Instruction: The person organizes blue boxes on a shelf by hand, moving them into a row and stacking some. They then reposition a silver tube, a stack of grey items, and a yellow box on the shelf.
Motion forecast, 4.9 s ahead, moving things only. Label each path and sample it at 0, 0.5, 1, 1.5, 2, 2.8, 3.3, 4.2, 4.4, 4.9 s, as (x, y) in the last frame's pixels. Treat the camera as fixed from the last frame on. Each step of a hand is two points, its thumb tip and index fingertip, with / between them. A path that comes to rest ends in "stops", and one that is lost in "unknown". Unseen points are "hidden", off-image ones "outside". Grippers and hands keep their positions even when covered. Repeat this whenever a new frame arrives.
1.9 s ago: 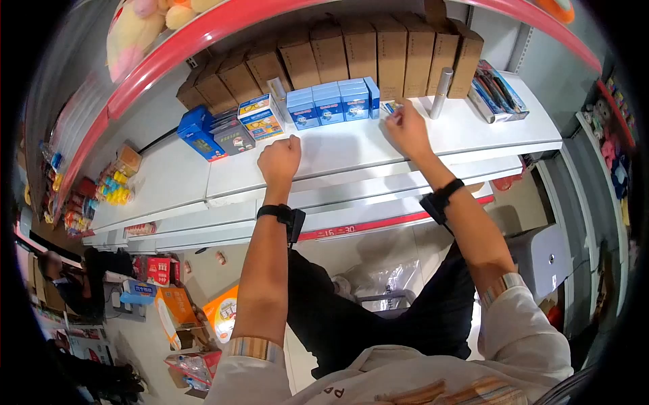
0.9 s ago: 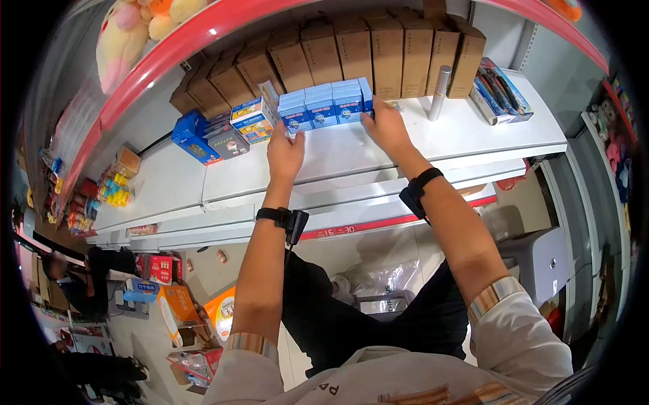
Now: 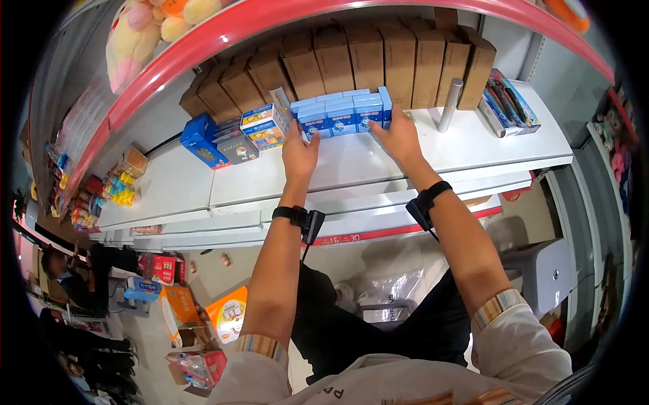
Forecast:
small blue box: (303, 104) (303, 103) (301, 107) (301, 107) (301, 107) (308, 109) (305, 116) (297, 117) stops
small blue box: (310, 109) (311, 109) (314, 108) (320, 110) (331, 110) (336, 138) stops
small blue box: (385, 103) (385, 103) (388, 103) (395, 104) (405, 103) (404, 106) (404, 104) (405, 101) stops
small blue box: (339, 103) (340, 103) (342, 102) (347, 103) (360, 104) (364, 133) stops
small blue box: (367, 98) (368, 99) (370, 99) (377, 101) (387, 101) (385, 102) (387, 105) (392, 114) stops
small blue box: (315, 127) (316, 127) (317, 125) (323, 127) (334, 129) (342, 162) stops
small blue box: (343, 123) (344, 122) (345, 121) (350, 123) (362, 124) (371, 155) stops
small blue box: (369, 117) (370, 117) (373, 117) (378, 119) (389, 119) (389, 120) (389, 122) (395, 122) stops
left hand: (318, 133)/(298, 121) (315, 133)/(304, 123) (320, 133)/(311, 131) (320, 133)/(313, 132) (326, 140)/(320, 123) (305, 134)/(291, 104) (304, 125)/(291, 118) (309, 130)/(295, 127) (306, 128)/(292, 126) (306, 127)/(301, 139)
right hand: (371, 123)/(388, 112) (371, 124)/(390, 110) (371, 123)/(391, 104) (387, 119)/(400, 106) (401, 120)/(409, 106) (411, 124)/(413, 109) (414, 122)/(415, 108) (408, 116)/(414, 107) (407, 116)/(415, 105) (409, 123)/(410, 104)

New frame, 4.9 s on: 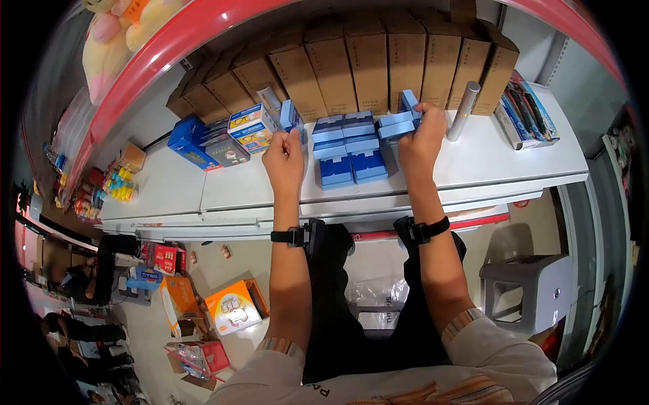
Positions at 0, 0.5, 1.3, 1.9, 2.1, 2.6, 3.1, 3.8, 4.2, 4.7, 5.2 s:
small blue box: (328, 127) (328, 127) (328, 127) (328, 127) (328, 127) (321, 116) (308, 111) (296, 113) stops
left hand: (297, 132)/(292, 144) (307, 137)/(310, 130) (308, 136)/(309, 125) (310, 135)/(308, 123) (310, 138)/(308, 122) (314, 139)/(312, 119) (306, 132)/(301, 121) (306, 131)/(293, 112) (306, 133)/(295, 110) (310, 136)/(296, 114) (306, 134)/(291, 109)
right hand: (415, 131)/(416, 109) (405, 134)/(400, 108) stops

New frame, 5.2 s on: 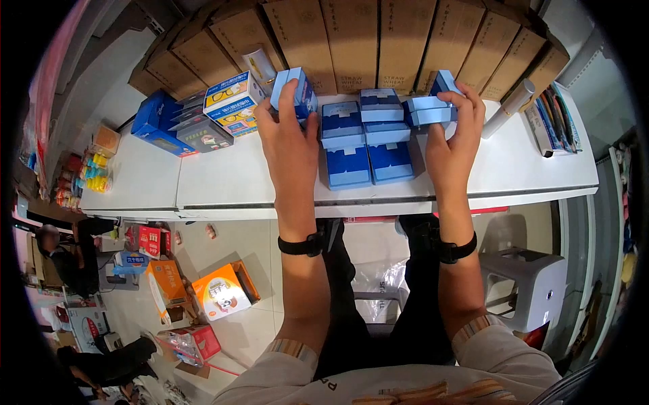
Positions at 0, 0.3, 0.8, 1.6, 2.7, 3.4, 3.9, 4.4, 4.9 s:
small blue box: (342, 125) (342, 125) (342, 125) (342, 125) (349, 128) (354, 127) (360, 124) (354, 118) (352, 104)
small blue box: (444, 84) (443, 83) (444, 84) (444, 84) (448, 91) (438, 111) (451, 136) (458, 127) (457, 126)
small blue box: (428, 104) (427, 104) (427, 104) (428, 104) (424, 120) stops
small blue box: (432, 117) (431, 117) (431, 117) (431, 117) (434, 146) (429, 159) stops
left hand: (308, 113)/(290, 80) (310, 116)/(293, 82) (305, 117)/(282, 83) (305, 114)/(287, 84) (367, 169)/(353, 123) (385, 180)/(369, 136) (371, 149)/(355, 130) (346, 143)/(341, 116) (340, 114)/(329, 100)

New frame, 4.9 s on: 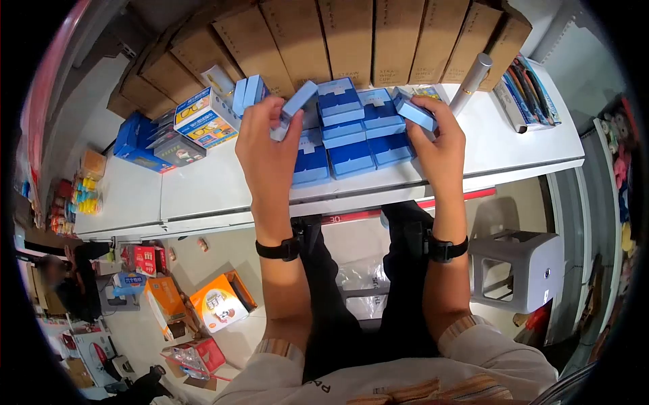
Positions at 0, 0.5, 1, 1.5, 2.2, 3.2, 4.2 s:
small blue box: (297, 104) (274, 94) (276, 95) (273, 95) (267, 93) (265, 93) (269, 89)
small blue box: (414, 111) (415, 110) (410, 122) (431, 106) (277, 87) stops
small blue box: (340, 100) (340, 100) (340, 100) (340, 100) (340, 100) (340, 100) (325, 102)
left hand: (294, 115)/(282, 104) (280, 107)/(264, 96) (278, 110)/(254, 84) (278, 112)/(254, 83) (266, 119)/(245, 91) (291, 114)/(275, 82) (291, 115)/(275, 86)
right hand: (410, 123)/(416, 103) (412, 121)/(418, 102) (421, 105)/(423, 93) (411, 132)/(432, 81) (283, 120)/(284, 92) (370, 133)/(375, 94) (316, 119)/(337, 88)

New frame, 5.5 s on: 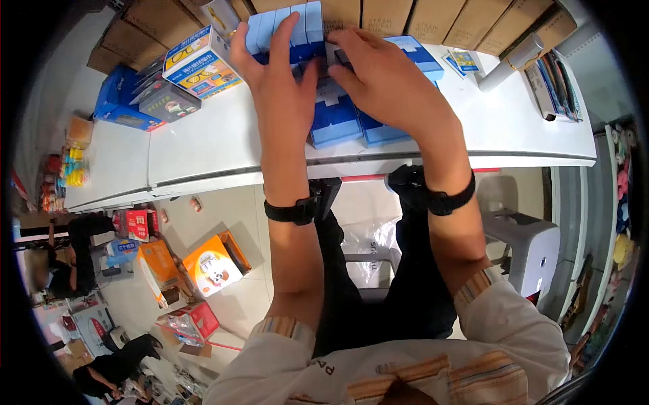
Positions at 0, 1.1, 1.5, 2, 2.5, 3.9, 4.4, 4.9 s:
small blue box: hidden (360, 57) (357, 38) (357, 38) (357, 38) (357, 54) (364, 44) (369, 44)
left hand: (315, 64)/(297, 20) (300, 62)/(275, 15) (303, 60)/(239, 34) (299, 64)/(248, 36) (298, 65)/(247, 38) (284, 71)/(251, 41) stops
right hand: (336, 69)/(332, 39) (390, 79)/(381, 40) (363, 71)/(360, 35) (334, 55)/(332, 29) (336, 62)/(332, 33) (386, 74)/(387, 47) (386, 49)/(386, 29) (366, 64)/(392, 31)

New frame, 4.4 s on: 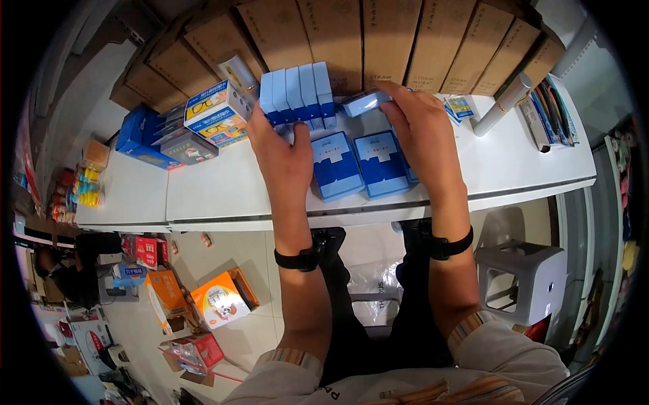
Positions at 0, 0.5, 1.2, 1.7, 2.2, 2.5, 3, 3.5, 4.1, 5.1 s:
small blue box: (365, 103) (369, 104) (373, 96) (361, 89) (371, 96) (372, 97) (363, 95) (350, 92) (338, 93) (337, 89)
left hand: (296, 125)/(266, 97) (297, 126)/(266, 98) (294, 125)/(269, 100) (296, 126)/(266, 98) (296, 125)/(264, 99) (295, 125)/(263, 99) (296, 126)/(265, 97) (300, 125)/(266, 99) (321, 121)/(274, 99) (314, 126)/(272, 98)
right hand: (384, 108)/(384, 89) (367, 124)/(389, 90) (374, 117)/(383, 80) (368, 124)/(362, 87) (373, 117)/(378, 91) (376, 113)/(377, 91) (373, 114)/(364, 90) (366, 117)/(357, 75) (353, 134)/(354, 123) (396, 119)/(412, 93)

